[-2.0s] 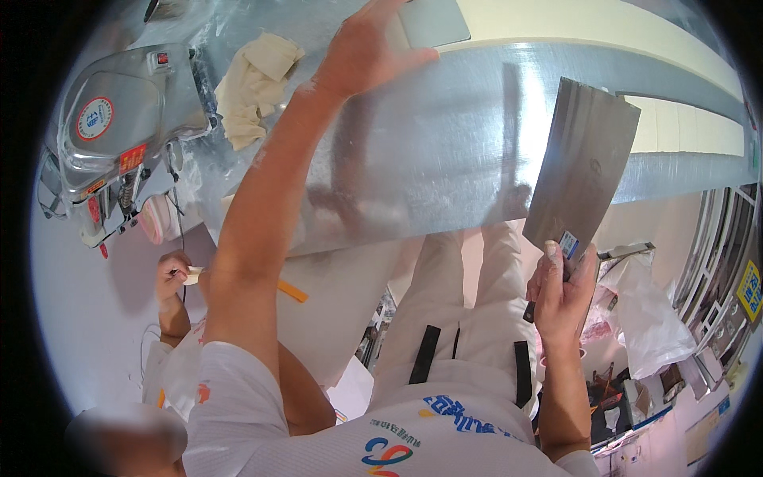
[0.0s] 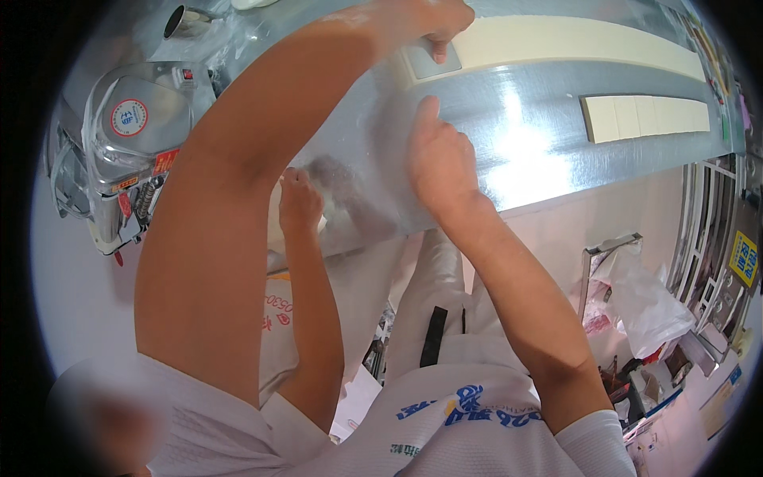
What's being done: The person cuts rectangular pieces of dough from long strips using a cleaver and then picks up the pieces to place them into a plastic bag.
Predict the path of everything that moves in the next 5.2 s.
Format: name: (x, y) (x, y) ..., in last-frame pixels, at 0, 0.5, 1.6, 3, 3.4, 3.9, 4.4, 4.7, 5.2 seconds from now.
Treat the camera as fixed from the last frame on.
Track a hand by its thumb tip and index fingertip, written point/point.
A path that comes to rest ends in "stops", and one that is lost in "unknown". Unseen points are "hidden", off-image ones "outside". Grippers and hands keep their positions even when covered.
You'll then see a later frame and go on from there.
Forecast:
steel cleaver: (405, 79) (408, 73) (496, 146) (459, 53) (459, 55) (558, 68) (552, 71) (549, 72) (543, 71)
square metal template plate: (432, 57) (435, 57) (436, 55) (438, 54) (435, 52) (472, 41) stops
left hand: (433, 57)/(437, 36) (434, 58)/(437, 37) (434, 69)/(429, 51) (443, 80)/(439, 66) (436, 79)/(431, 57) (464, 22)/(457, 17) (476, 75)/(463, 26) stops
right hand: (424, 138)/(429, 126) (429, 139)/(436, 123) (505, 219)/(519, 216) (486, 123)/(490, 110) (479, 119)/(488, 114) (553, 130)/(563, 136) (553, 135)/(566, 142) (552, 135)/(564, 141) (549, 132)/(561, 137)

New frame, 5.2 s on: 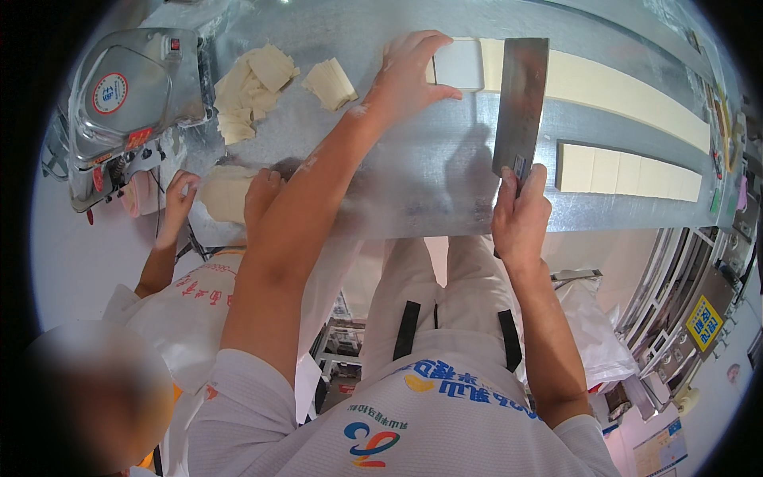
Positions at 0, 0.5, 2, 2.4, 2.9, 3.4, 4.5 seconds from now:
steel cleaver: (521, 110) (502, 87) (558, 110) (568, 117) (563, 115) (555, 96) (554, 94)
square metal template plate: (458, 64) (458, 65) (501, 61) (506, 74) (502, 65) (503, 65) hidden
left hand: (455, 93)/(451, 42) (456, 94)/(455, 48) (485, 43)/(484, 37) (500, 99)/(502, 49) (496, 94)/(495, 43) (497, 94)/(496, 46) (495, 56)/(499, 38)
right hand: (509, 173)/(520, 182) (500, 147)/(513, 150) (535, 173)/(546, 182) (548, 180)/(558, 188) (545, 179)/(556, 185) (550, 158)/(560, 163) (545, 154)/(555, 159)

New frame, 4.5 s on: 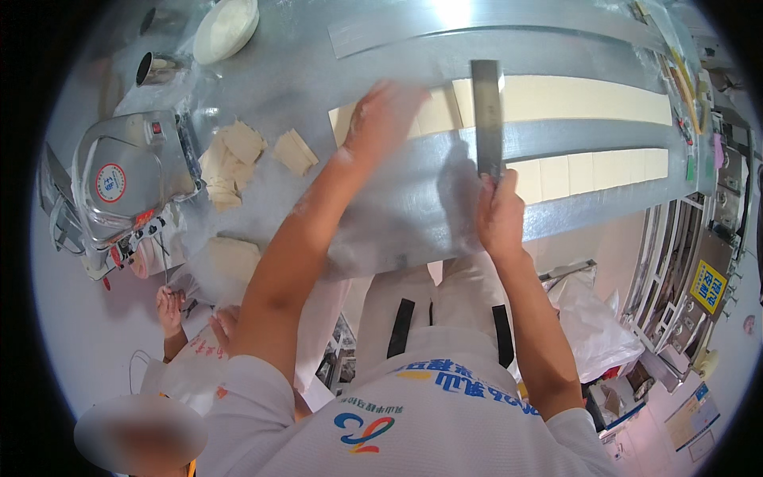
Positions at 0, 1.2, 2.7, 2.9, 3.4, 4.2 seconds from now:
steel cleaver: (488, 122) (521, 122) (571, 113) (568, 118) (554, 98) (549, 91)
square metal template plate: hidden (475, 101) (511, 92) stops
left hand: (425, 102)/(427, 83) (472, 127)/(467, 86) (499, 74)/(496, 68) (511, 94)/(501, 70) (511, 120)/(505, 76) (515, 123)/(505, 78)
right hand: (487, 179)/(497, 182) (523, 177)/(533, 179) (554, 168)/(560, 175) (555, 173)/(561, 180) (555, 144)/(564, 147) (554, 133)/(562, 136)

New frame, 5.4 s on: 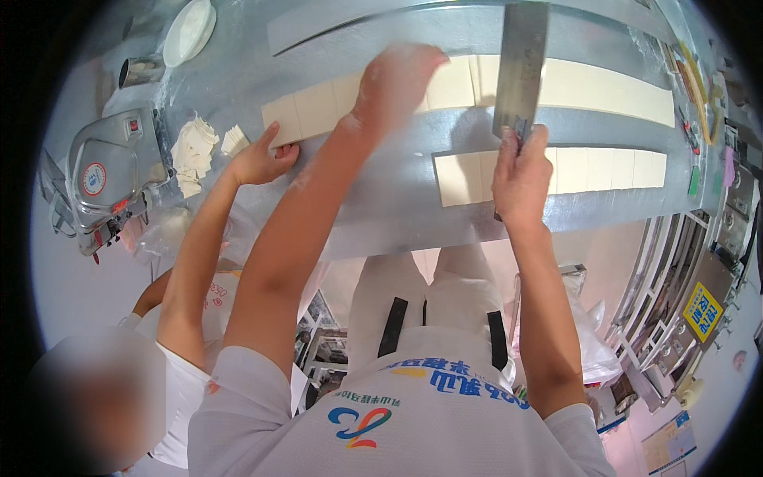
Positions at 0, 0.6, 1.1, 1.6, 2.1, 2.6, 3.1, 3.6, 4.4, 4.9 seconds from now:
steel cleaver: (521, 73) (560, 87) (550, 82) (538, 79) (532, 71) (526, 67) (518, 67) (567, 72) (585, 88) (579, 88)
square metal template plate: hidden (490, 81) (491, 81) (492, 82) (492, 81) (491, 82) (490, 82) (493, 42) (531, 82) (531, 81)
left hand: (439, 73)/(439, 55) (491, 110)/(488, 60) (491, 107)/(491, 60) (490, 109)/(492, 59) (490, 108)/(491, 60) (489, 107)/(491, 62) (488, 108)/(491, 66) (488, 54)/(485, 44) (528, 110)/(530, 61) (525, 109)/(527, 62)
right hand: (505, 138)/(517, 145) (547, 149)/(558, 158) (542, 145)/(553, 153) (536, 136)/(547, 143) (534, 125)/(546, 130) (531, 121)/(543, 123) (522, 122)/(534, 124) (550, 133)/(563, 142) (576, 148)/(586, 154) (577, 143)/(587, 149)

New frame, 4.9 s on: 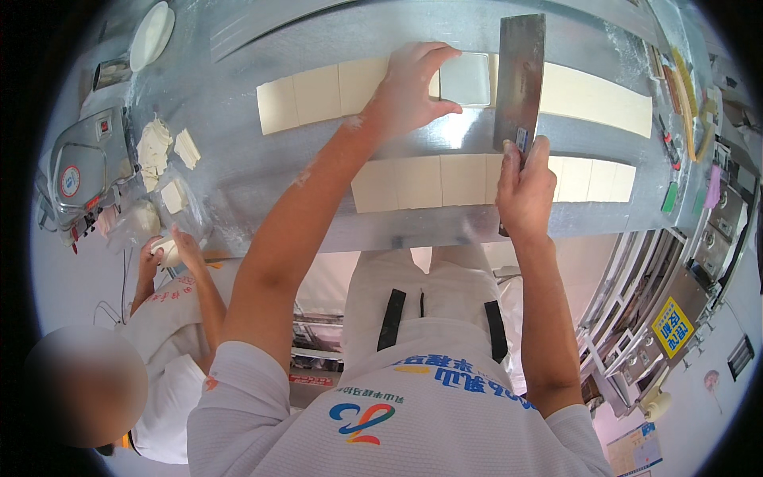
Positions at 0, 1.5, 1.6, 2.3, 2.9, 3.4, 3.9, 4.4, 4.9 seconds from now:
steel cleaver: (519, 86) (558, 79) (565, 82) (575, 91) (560, 87) (551, 77) (537, 74) (592, 92) (600, 105)
square metal template plate: (464, 79) (463, 37) (471, 33) (508, 87) (509, 84) (509, 83) (508, 84) (514, 43) (546, 83)
left hand: (456, 109)/(459, 57) (457, 43)/(453, 33) (463, 29)/(456, 23) (497, 113)/(508, 64) (503, 112)/(509, 59) (504, 112)/(510, 65) (505, 113)/(508, 69) (510, 38)/(507, 33) (536, 105)/(547, 57)
right hand: (510, 150)/(522, 157) (530, 146)/(541, 155) (536, 148)/(546, 157) (558, 153)/(568, 160) (554, 144)/(565, 152) (548, 131)/(559, 136) (534, 130)/(542, 132) (569, 152)/(576, 161) (580, 161)/(585, 169)

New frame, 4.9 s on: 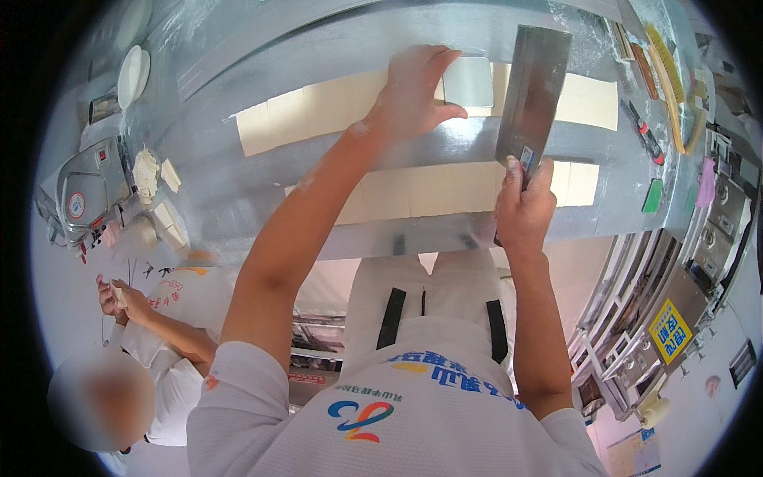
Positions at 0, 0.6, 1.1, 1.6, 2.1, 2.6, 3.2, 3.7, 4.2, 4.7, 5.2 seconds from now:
steel cleaver: (534, 98) (524, 90) (516, 82) (510, 75) (499, 73) (577, 95) (582, 100) (560, 90) (550, 80) (540, 76) (618, 118)
square metal template plate: (467, 82) (469, 88) (472, 88) (471, 88) (470, 89) (513, 74) (518, 89) (517, 90) (515, 90) (517, 90) (559, 91)
left hand: (462, 108)/(462, 54) (468, 114)/(464, 61) (468, 117)/(462, 63) (466, 116)/(462, 63) (463, 114)/(460, 68) (508, 58)/(500, 58) (509, 116)/(512, 62) (505, 114)/(510, 65) (505, 114)/(513, 75) (507, 110)/(511, 77) (556, 76)/(546, 67)
right hand: (511, 165)/(519, 172) (513, 156)/(525, 163) (516, 143)/(528, 149) (512, 135)/(524, 139) (501, 132)/(510, 131) (552, 157)/(558, 164) (564, 159)/(571, 168) (555, 148)/(565, 155) (551, 141)/(560, 136) (537, 136)/(547, 135) (595, 170)/(600, 176)

